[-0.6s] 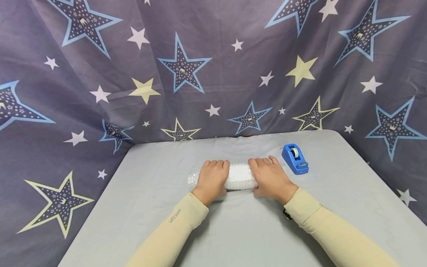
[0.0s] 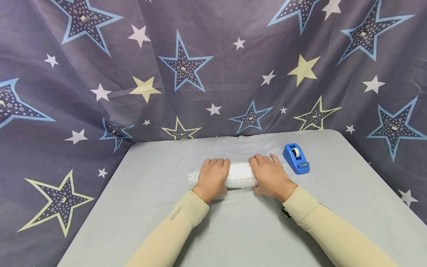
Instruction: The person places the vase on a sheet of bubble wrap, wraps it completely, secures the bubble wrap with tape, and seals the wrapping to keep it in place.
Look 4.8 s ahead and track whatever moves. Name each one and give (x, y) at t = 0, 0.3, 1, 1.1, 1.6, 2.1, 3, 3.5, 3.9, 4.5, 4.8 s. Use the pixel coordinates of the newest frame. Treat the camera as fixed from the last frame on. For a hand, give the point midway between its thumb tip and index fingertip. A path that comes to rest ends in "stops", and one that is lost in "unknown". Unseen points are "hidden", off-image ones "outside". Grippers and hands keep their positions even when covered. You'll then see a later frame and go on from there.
white vase in bubble wrap: (239, 175) (239, 174) (239, 175) (239, 174) (239, 174) (239, 174) (242, 187) (241, 195) (241, 194) (241, 191) (240, 190)
left hand: (219, 176) (219, 176) (219, 173) (218, 173) (220, 175) (218, 174) (219, 189) (218, 198) (217, 194) stops
right hand: (248, 174) (249, 174) (249, 174) (249, 174) (249, 172) (248, 170) (254, 184) (253, 192) (255, 192) (252, 188) (250, 186)

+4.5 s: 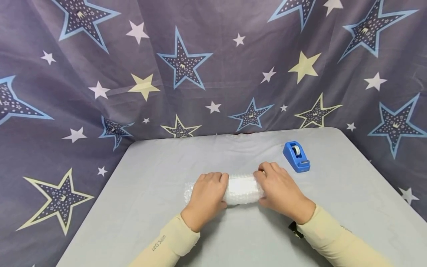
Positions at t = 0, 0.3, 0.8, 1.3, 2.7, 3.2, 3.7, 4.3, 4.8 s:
white vase in bubble wrap: (241, 189) (240, 189) (240, 187) (240, 185) (240, 180) (240, 179) stops
left hand: (218, 193) (218, 191) (218, 188) (216, 188) (221, 180) (221, 179) (220, 173) stops
right hand: (252, 186) (250, 185) (253, 185) (252, 183) (251, 180) (251, 182) (251, 179) stops

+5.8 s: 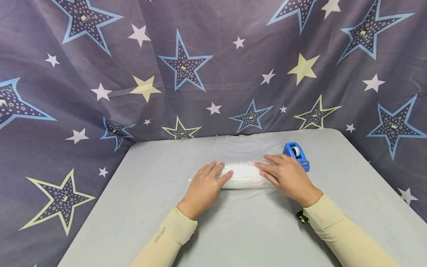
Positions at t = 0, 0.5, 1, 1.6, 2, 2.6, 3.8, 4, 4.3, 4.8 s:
right hand: (252, 169) (256, 168) (277, 157) (293, 157) (294, 160) (294, 161) (293, 162) (293, 162) (293, 161) (297, 159)

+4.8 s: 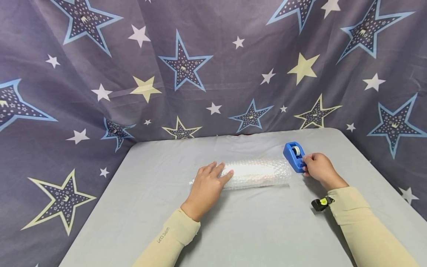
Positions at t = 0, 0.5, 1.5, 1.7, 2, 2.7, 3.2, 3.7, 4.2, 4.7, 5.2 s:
strip of clear tape: hidden hidden (303, 163) (303, 163) (304, 163) (304, 163) (303, 163) (303, 163) (304, 163) (299, 159) (286, 158)
right hand: (297, 158) (298, 158) (298, 160) (299, 160) (299, 161) (299, 164) (300, 167) (300, 166) (300, 166) (296, 161) (283, 159)

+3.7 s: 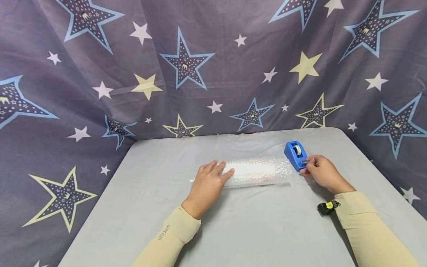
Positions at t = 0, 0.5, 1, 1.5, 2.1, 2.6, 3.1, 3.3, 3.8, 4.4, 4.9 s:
strip of clear tape: (304, 162) (305, 162) (301, 159) (287, 157) (261, 162) (245, 169) (245, 170) stops
right hand: (301, 166) (301, 165) (297, 161) (284, 158) (259, 163) (242, 170) (242, 172) (242, 172) (241, 172) (244, 175) (247, 177)

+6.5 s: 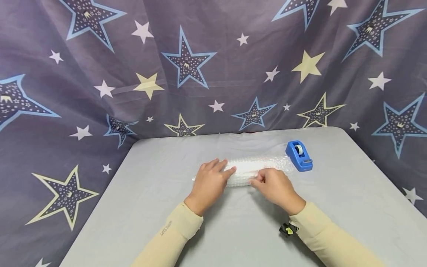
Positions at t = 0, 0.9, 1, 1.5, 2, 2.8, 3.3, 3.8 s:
white vase in bubble wrap: (245, 171) (245, 172) (245, 172) (246, 172) (245, 172) (237, 177) (239, 180) (240, 182)
left hand: (225, 171) (228, 158) (231, 160) (233, 163) (231, 166) (225, 174) (229, 180) (231, 182)
right hand: (249, 184) (240, 187) (241, 184) (246, 178) (246, 174) (242, 169) stops

